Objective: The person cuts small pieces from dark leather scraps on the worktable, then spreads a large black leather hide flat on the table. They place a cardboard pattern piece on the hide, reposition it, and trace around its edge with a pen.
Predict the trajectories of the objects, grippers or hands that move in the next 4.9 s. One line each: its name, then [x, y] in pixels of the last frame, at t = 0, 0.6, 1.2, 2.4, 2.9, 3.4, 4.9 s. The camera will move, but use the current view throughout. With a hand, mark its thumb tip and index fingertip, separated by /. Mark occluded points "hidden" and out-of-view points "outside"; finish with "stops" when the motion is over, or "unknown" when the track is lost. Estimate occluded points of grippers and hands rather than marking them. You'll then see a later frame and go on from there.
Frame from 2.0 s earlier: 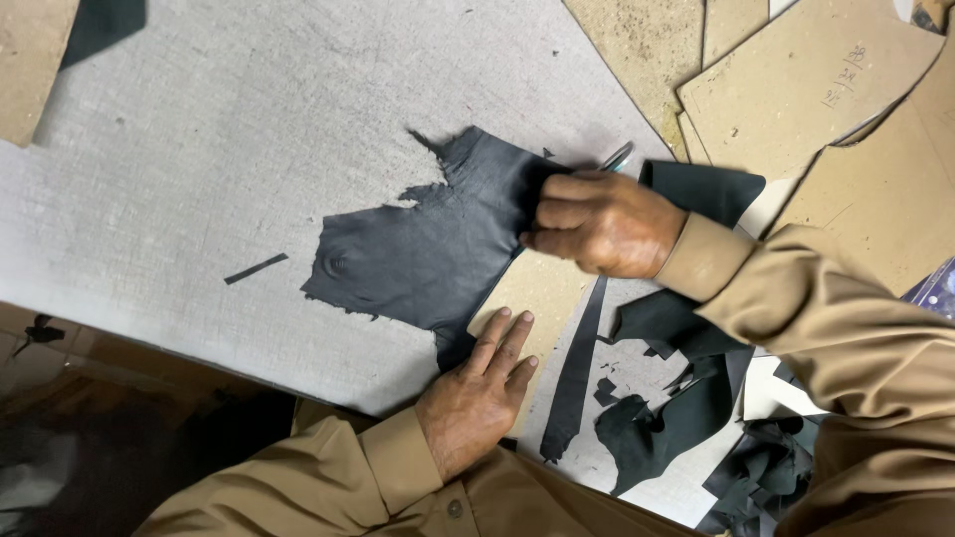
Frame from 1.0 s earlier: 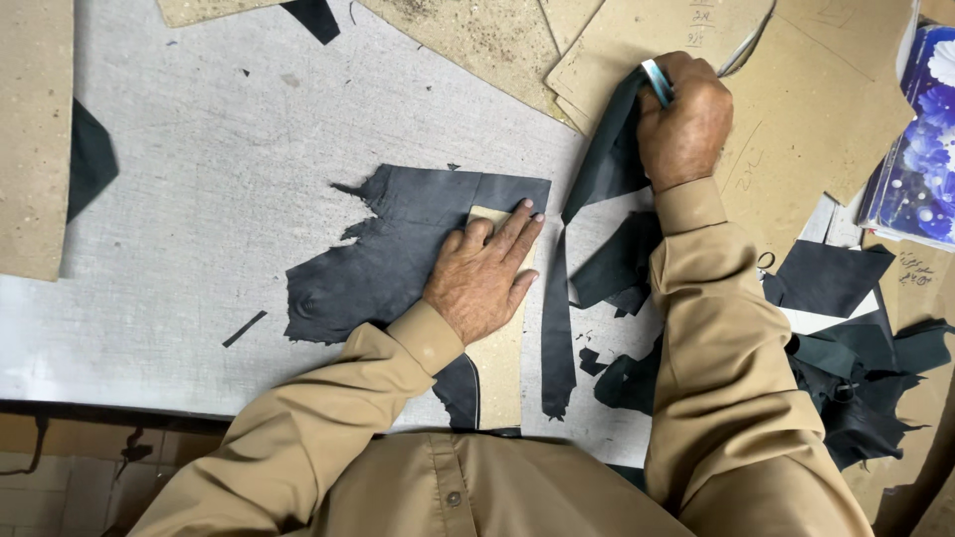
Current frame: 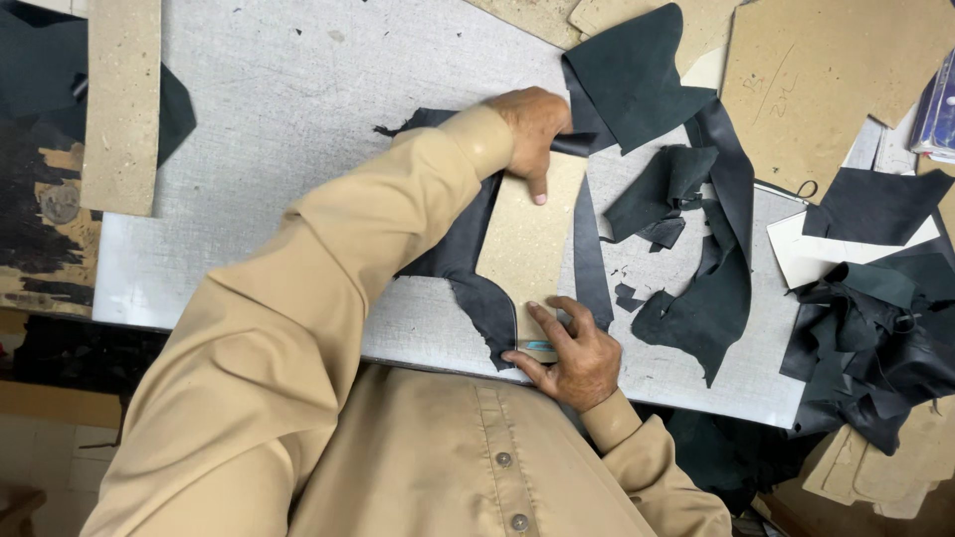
teal cutting knife: [537, 346] [535, 358] [477, 109] [865, 279] hidden hidden [344, 333]
curved tan cardboard pattern: [530, 246] [414, 78] [293, 131] stops
curved dark green leather panel: [571, 146] [356, 76] [269, 98] [269, 98] [269, 98] [259, 87] [213, 121]
ragged black leather scrap: [455, 239] [455, 239] [434, 206] [477, 226] [449, 175] stops
white rectangular card template: [828, 251] [828, 251] [828, 251] [844, 243] [839, 227] hidden [256, 291]
left hand: [541, 204]/[551, 162] [313, 130]/[320, 146] [382, 257]/[359, 240] [532, 380]/[549, 280] [444, 313]/[429, 263] [278, 201]/[282, 192] [270, 254]/[242, 209]
right hand: [510, 355]/[536, 310] [503, 367]/[529, 329] [445, 151]/[465, 88] [798, 237]/[850, 260] [819, 211]/[864, 227] [835, 276]/[846, 276] [320, 346]/[327, 365]

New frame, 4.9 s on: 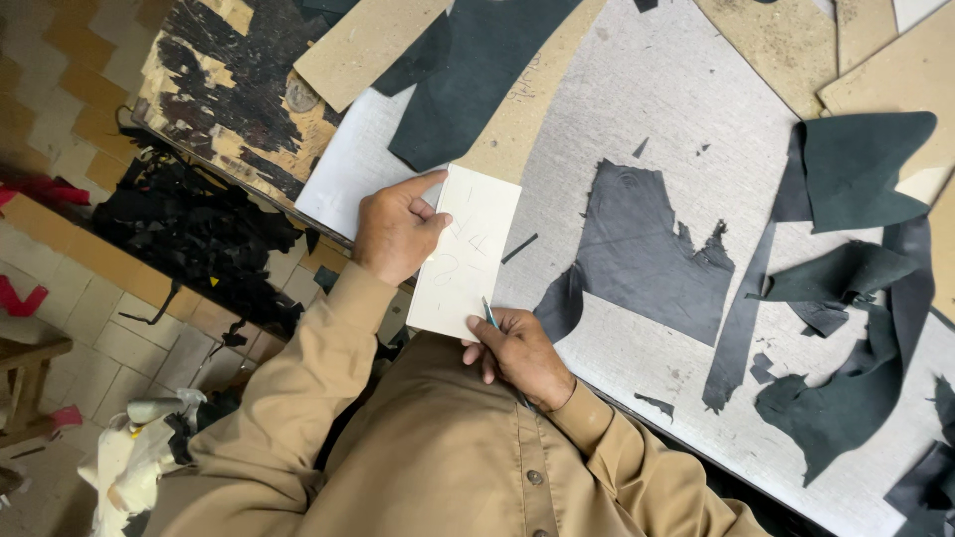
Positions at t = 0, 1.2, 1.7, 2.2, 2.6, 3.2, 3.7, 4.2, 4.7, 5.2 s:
teal cutting knife: [491, 318] [756, 297] [763, 315] [713, 349] [716, 351] [621, 233] [688, 109] [630, 223] [803, 307] [776, 319]
white rectangular card template: [464, 254] [662, 279] stops
left hand: [450, 221]/[442, 172] [557, 297]/[559, 255] [588, 301]/[588, 273] [592, 302]/[588, 271] [597, 317]/[614, 294] [635, 325]/[634, 283] [617, 321]/[644, 290] [615, 320]/[629, 301] [609, 267]/[627, 259] [590, 267]/[645, 255]
right hand: [468, 322]/[463, 343] [741, 282]/[749, 287] [721, 305]/[757, 299] [686, 340]/[716, 320] [697, 344]/[716, 324] [611, 287]/[583, 275] [669, 159]/[645, 151] [637, 238]/[628, 221] [813, 323]/[798, 303] [600, 312]/[578, 289]

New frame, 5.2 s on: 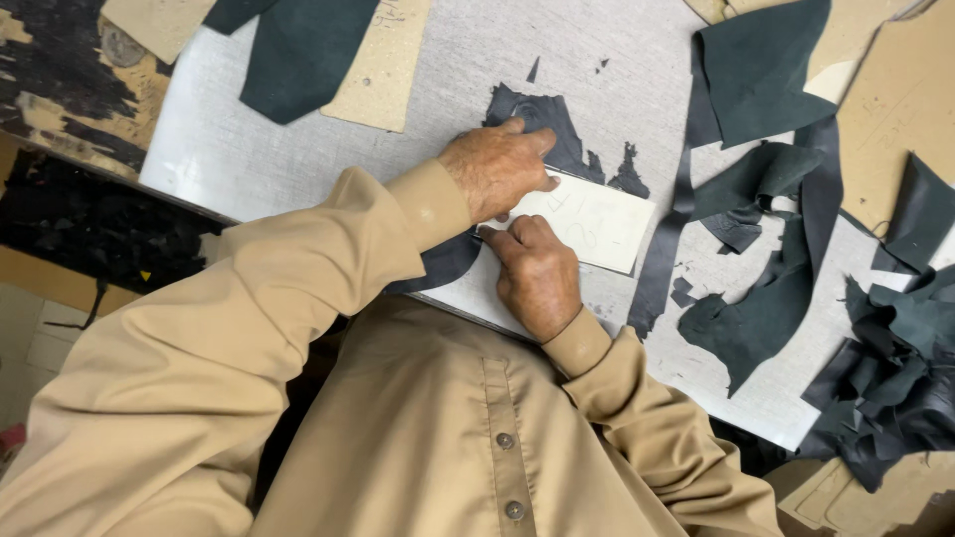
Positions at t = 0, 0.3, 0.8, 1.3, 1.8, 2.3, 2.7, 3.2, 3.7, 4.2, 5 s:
teal cutting knife: [689, 239] [675, 248] [654, 261] [649, 229] [690, 237] [567, 132] [480, 282] [540, 246] [654, 350] [704, 469] [896, 308]
ragged black leather scrap: [545, 127] [545, 127] [545, 127] [545, 127] [545, 127] [536, 131] [449, 294] hidden hidden hidden hidden
white rectangular card template: [579, 219] [579, 219] [568, 221] [545, 285] [564, 319] [399, 82] outside [372, 36] [855, 191] [930, 229] [930, 229]
long dark leather offcut: [791, 179] [791, 179] [791, 179] [791, 179] [791, 179] [791, 179] [791, 179] [791, 179] [791, 179] [802, 202] [698, 93]
rectangular black leather piece: hidden hidden [632, 236] [555, 214] [655, 179] hidden hidden hidden hidden outside outside
curved leather trimming: [440, 265] [440, 265] [440, 265] [440, 265] [440, 265] [440, 265] [433, 297] hidden hidden hidden hidden
left hand: [499, 206]/[555, 186] [513, 191]/[554, 193] [504, 257]/[548, 208] [494, 281]/[537, 244] [520, 301]/[512, 272] [386, 94]/[355, 43] [351, 6]/outside [354, 42]/outside [878, 205]/[951, 86] [789, 173]/[831, 140] outside
right hand: [509, 253]/[482, 231] [637, 293]/[618, 266] [641, 273]/[664, 245] [625, 235]/[665, 211] [645, 237]/[656, 222] [537, 137]/[561, 122] [478, 305]/[469, 286] [558, 252]/[536, 235] [653, 341]/[659, 324] [688, 477]/[689, 454] [912, 266]/[922, 267]

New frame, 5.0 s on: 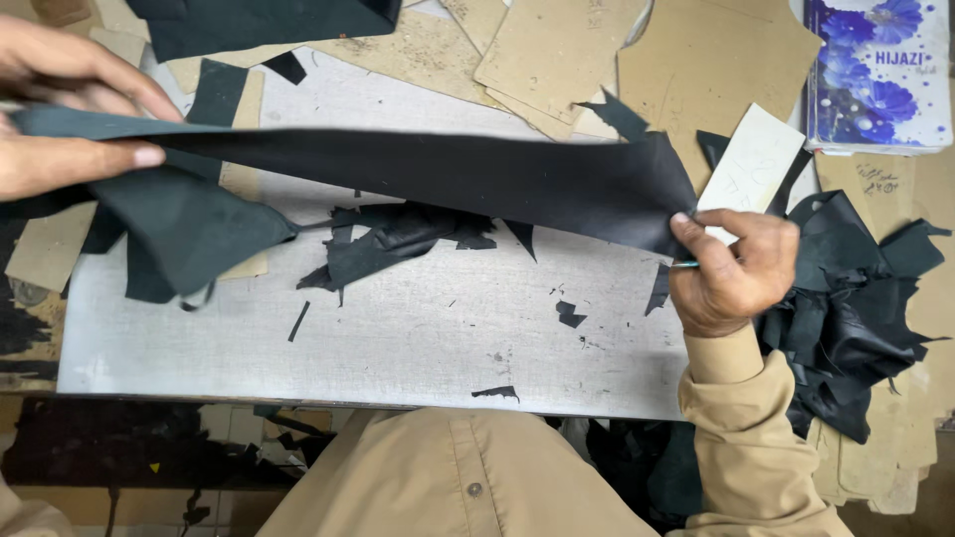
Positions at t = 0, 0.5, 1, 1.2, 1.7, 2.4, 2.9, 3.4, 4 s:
teal cutting knife: [686, 264] [671, 293] [654, 293] [702, 314] [898, 381] [626, 252] [632, 312] [642, 314] [652, 318]
long dark leather offcut: [403, 172] [413, 268] [378, 283] [348, 326] [533, 241] [483, 264] [506, 270] [530, 272] [540, 278]
left hand: [181, 166]/[193, 128] [260, 296]/[262, 249] [184, 304]/[187, 306] [121, 304]/[124, 298] [492, 201]/[494, 154] [363, 325]/[375, 293] [310, 227]/[319, 163] [436, 317]/[445, 287] [525, 379]/[505, 282]
right hand: [683, 224]/[679, 224] [631, 286]/[644, 264] [634, 270]/[638, 276] [680, 290]/[687, 302] [863, 384]/[866, 380] [588, 247]/[599, 251] [604, 304]/[614, 294] [617, 300]/[634, 311] [615, 314]/[634, 325]

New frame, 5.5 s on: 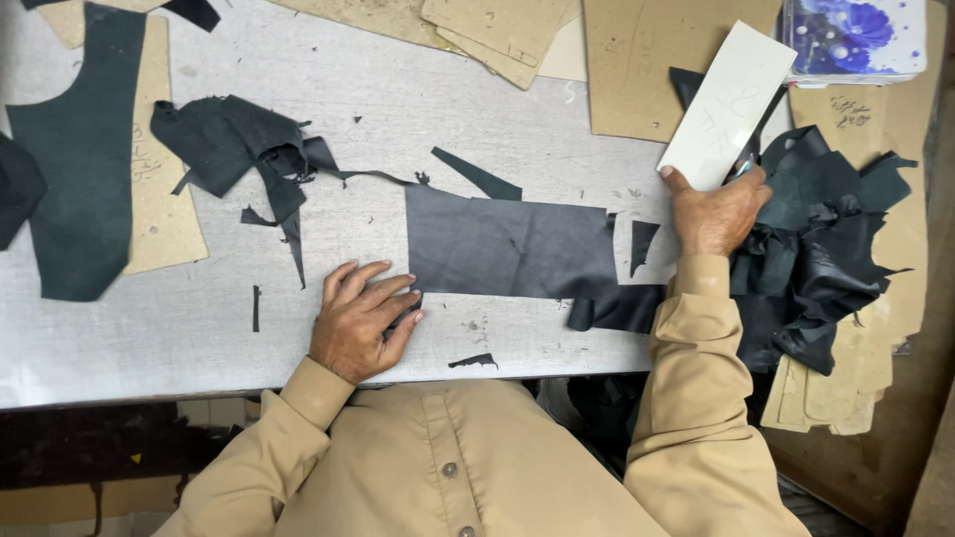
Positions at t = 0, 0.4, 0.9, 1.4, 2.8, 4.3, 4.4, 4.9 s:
teal cutting knife: [742, 169] [749, 181] [693, 225] [551, 255] [694, 298] hidden hidden hidden
white rectangular card template: [727, 107] [746, 97] [755, 112] [465, 280] [592, 73] stops
long dark leather offcut: [515, 246] [515, 246] [515, 246] [515, 246] [530, 244] [494, 234] [495, 238] [870, 199]
narrow pointed leather sliver: [293, 242] [293, 242] [293, 242] [293, 242] [293, 242] [293, 242] [293, 242] [292, 187]
left hand: [416, 315]/[413, 301] [415, 312]/[415, 295] [412, 305]/[383, 239] [410, 306]/[374, 236] [431, 273]/[393, 204] [477, 191]/[463, 170] [486, 203]/[469, 175] [336, 230]/[314, 197]
right hand: [664, 167]/[756, 164] [720, 164]/[731, 159] [720, 175]/[741, 150] [527, 262]/[518, 249] [655, 330]/[683, 289] [463, 238]/[493, 141] [470, 232]/[484, 175] [835, 220]/[885, 210]

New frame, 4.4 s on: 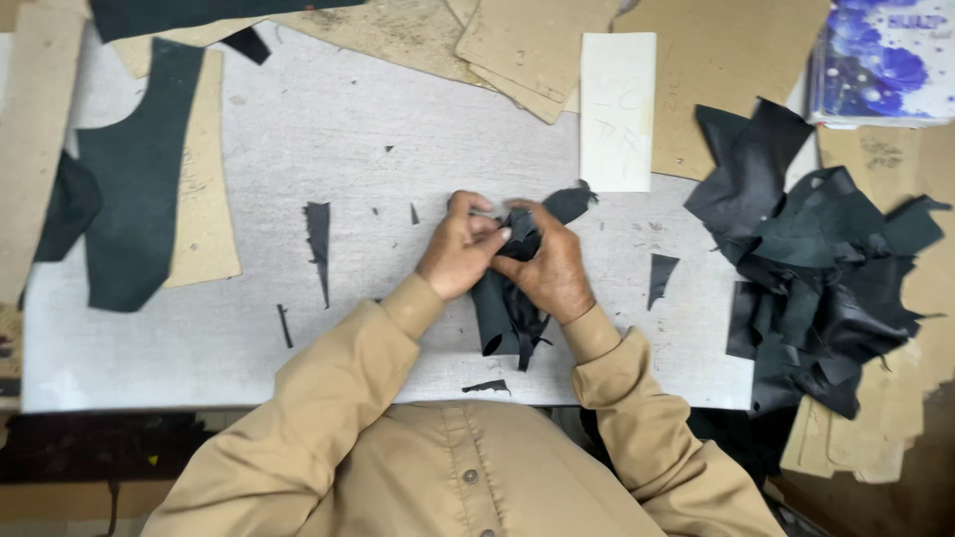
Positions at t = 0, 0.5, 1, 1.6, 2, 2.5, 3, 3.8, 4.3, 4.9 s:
teal cutting knife: hidden hidden [844, 299] [632, 291] [584, 436] [646, 149] [652, 148] [779, 236] hidden hidden
curved tan cardboard pattern: [201, 179] [201, 179] [201, 179] [201, 179] [201, 179] [201, 179] [201, 179] [201, 179] [201, 179] [142, 146]
curved dark green leather panel: [134, 179] [134, 179] [134, 179] [134, 179] [134, 179] [134, 179] [134, 179] [134, 179] [134, 179] [117, 155]
white rectangular card template: [618, 112] [618, 112] [618, 112] [618, 112] [618, 112] [608, 104] [603, 102] [743, 154] stops
long dark leather offcut: [515, 268] [898, 248] [835, 235] [835, 235] [835, 235] [835, 235] [835, 235] hidden hidden hidden
narrow pointed leather sliver: [318, 242] [318, 215] [320, 233] [463, 223] [467, 235] hidden hidden hidden hidden hidden
small triangular leather scrap: [661, 276] [661, 276] [661, 276] [606, 298] hidden hidden hidden hidden hidden hidden
small notched leather scrap: hidden [563, 308] [563, 308] [563, 308] [568, 451] hidden hidden hidden hidden hidden
left hand: [507, 233]/[493, 206] [363, 254]/[344, 221] [323, 249]/[318, 225] [464, 251]/[476, 207] [469, 243]/[472, 234] [547, 335]/[561, 312] [473, 237]/[478, 227] [557, 419]/[575, 407] [219, 257]/[112, 222] [223, 263]/[137, 215]
right hand: [491, 261]/[508, 207] [861, 267]/[914, 260] [822, 315]/[851, 275] [595, 303]/[601, 296] [577, 443]/[564, 421] [575, 171]/[641, 148] [586, 174]/[653, 154] [563, 204]/[625, 111] [433, 302]/[421, 296] [120, 186]/[199, 132]

